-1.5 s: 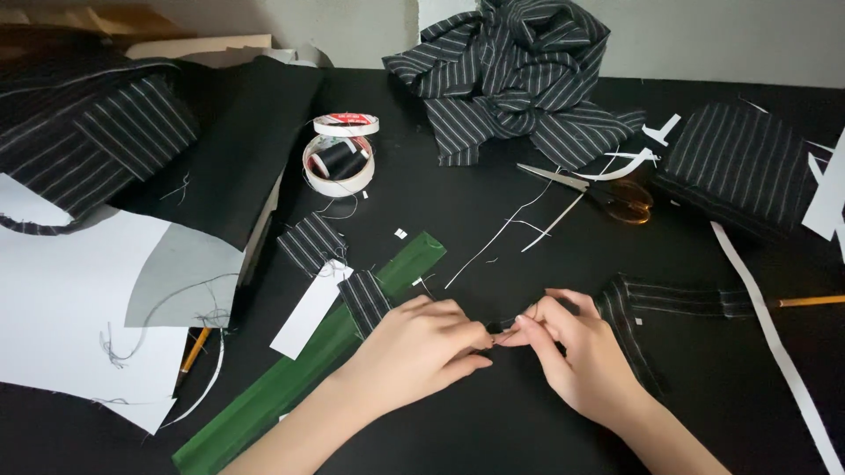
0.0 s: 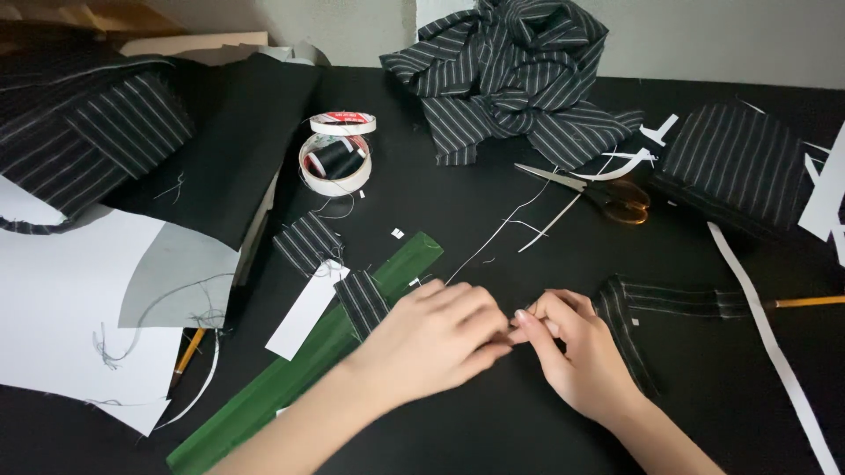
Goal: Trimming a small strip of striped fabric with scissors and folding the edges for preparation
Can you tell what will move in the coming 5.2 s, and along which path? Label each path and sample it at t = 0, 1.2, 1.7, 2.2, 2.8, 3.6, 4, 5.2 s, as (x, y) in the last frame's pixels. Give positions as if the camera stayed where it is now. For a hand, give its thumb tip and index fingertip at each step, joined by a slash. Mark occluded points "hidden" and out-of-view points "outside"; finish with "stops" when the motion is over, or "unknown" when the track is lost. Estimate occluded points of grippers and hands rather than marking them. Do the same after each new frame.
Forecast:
scissors with amber handles: (598, 193) (612, 215) (619, 365) (596, 358) (594, 357) (642, 229) (624, 215) (629, 215)
left hand: (503, 341)/(492, 328) (473, 316)/(472, 323) (471, 314)/(470, 323) (469, 315)/(468, 323) (471, 315)/(467, 322) (380, 242)/(383, 243) (362, 212)/(347, 219) unknown
right hand: (524, 321)/(531, 333) (636, 239)/(646, 242) (660, 394)/(651, 379) (625, 395)/(629, 377) (624, 393)/(624, 376) (646, 274)/(671, 265) (650, 249)/(643, 244) outside

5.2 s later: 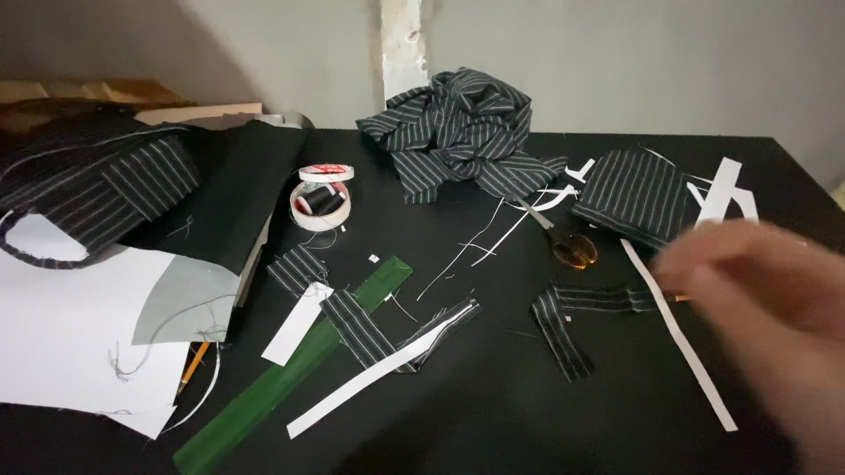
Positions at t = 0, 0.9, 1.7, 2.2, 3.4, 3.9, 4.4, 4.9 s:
left hand: (527, 393)/(484, 403) (452, 289)/(459, 271) (444, 288)/(446, 290) (445, 290)/(445, 302) (445, 296)/(437, 319) (448, 306)/(448, 321) stops
right hand: (681, 280)/(654, 271) (461, 295)/(465, 273) (451, 292)/(442, 276) (462, 278)/(452, 276) (458, 288)/(447, 290) (457, 300)/(456, 314) (450, 314)/(460, 320) (448, 316)/(462, 319)

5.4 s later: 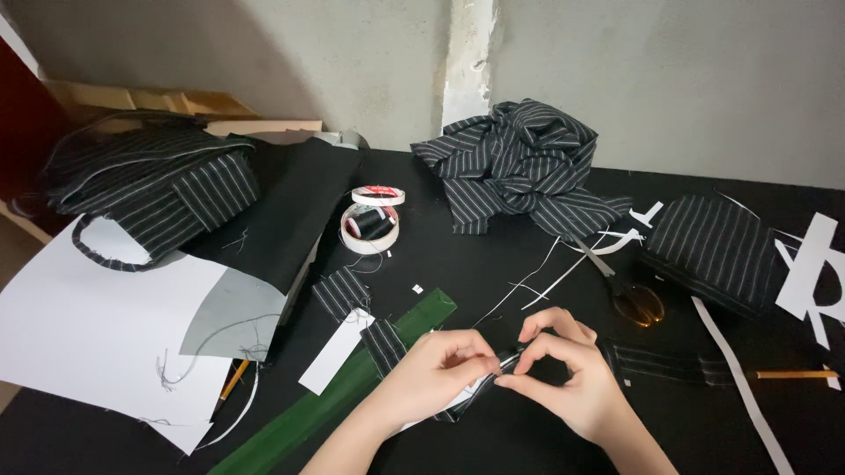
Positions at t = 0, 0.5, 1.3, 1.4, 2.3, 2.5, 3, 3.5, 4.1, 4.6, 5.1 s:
left hand: (495, 363)/(495, 380) (485, 349)/(490, 366) (467, 336)/(481, 350) (475, 359)/(491, 365) (497, 350)/(495, 365) (495, 348)/(491, 364) (496, 353)/(490, 367) (491, 358)/(495, 370) (483, 340)/(474, 357) (472, 327)/(470, 342) (485, 341)/(476, 356)
right hand: (500, 383)/(522, 378) (514, 364)/(532, 377) (509, 366)/(501, 372) (511, 356)/(501, 360) (505, 355)/(505, 358) (500, 357)/(508, 364) (496, 371)/(516, 378) (509, 362)/(526, 372) (522, 356)/(507, 354) (517, 359)/(510, 369) (511, 364)/(504, 334)

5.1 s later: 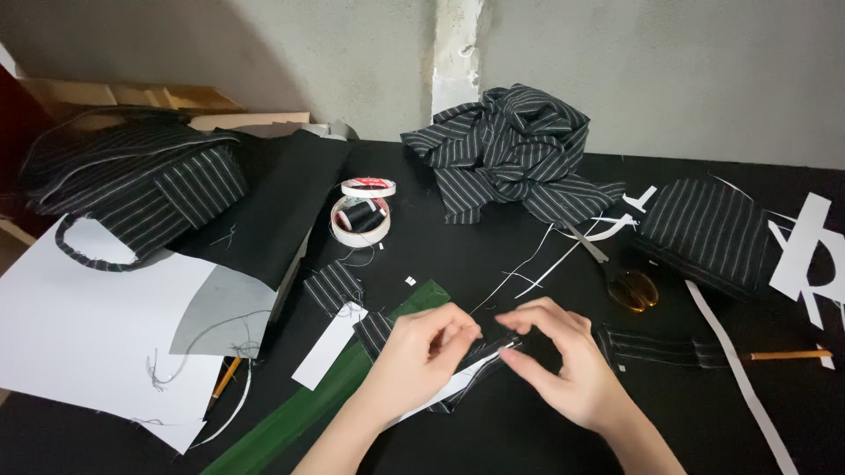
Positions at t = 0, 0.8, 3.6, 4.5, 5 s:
striped fabric strip with white backing: (448, 388) (448, 388) (501, 357) (512, 327) (525, 335)
left hand: (475, 332)/(467, 348) (469, 332)/(470, 346) (501, 367)/(493, 350) (495, 310)/(491, 309) (508, 336)/(499, 327)
right hand: (503, 355)/(495, 324) (495, 366)/(499, 381) unknown

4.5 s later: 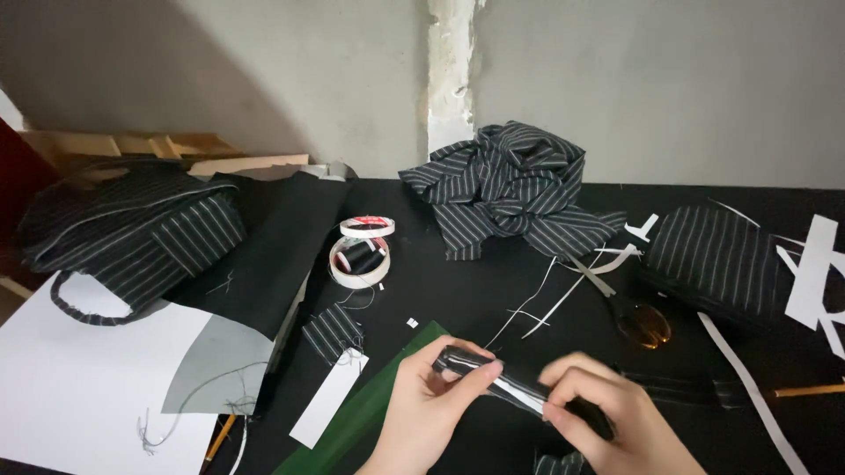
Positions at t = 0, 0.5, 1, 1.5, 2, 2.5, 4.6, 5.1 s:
striped fabric strip with white backing: (518, 389) (531, 401) (534, 405) (537, 400) (537, 402) (536, 407) (533, 422) (522, 439)
left hand: (499, 364)/(495, 363) (515, 392)/(504, 383) (522, 400)/(511, 386) (524, 398)/(513, 380) (527, 407)/(517, 393) (528, 410)/(530, 421) (498, 408)/(477, 409) (511, 415)/(497, 408)
right hand: (546, 411)/(553, 425) (549, 409)/(557, 435) (543, 423)/(552, 441) (549, 416)/(556, 441) (547, 417)/(554, 441) (548, 415)/(544, 445) unknown

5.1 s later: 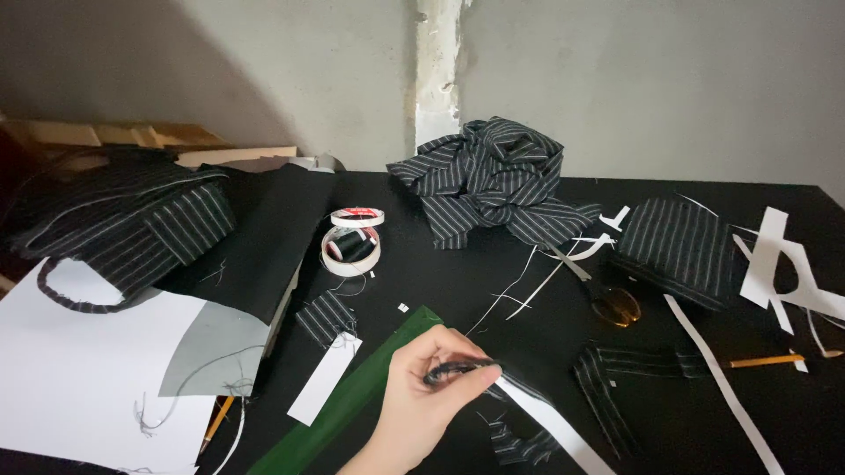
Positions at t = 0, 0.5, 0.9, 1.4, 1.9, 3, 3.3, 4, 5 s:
striped fabric strip with white backing: (508, 387) (474, 393) (474, 390) (486, 352) (469, 351) (491, 337) (493, 349) (489, 344) (516, 353)
left hand: (498, 370)/(486, 364) (475, 372)/(473, 312) (480, 377)/(483, 321) (478, 346)/(522, 368) (442, 328)/(433, 308) (511, 332)/(509, 333) (515, 343)/(511, 346) (501, 341)/(503, 344) (514, 348)/(515, 344)

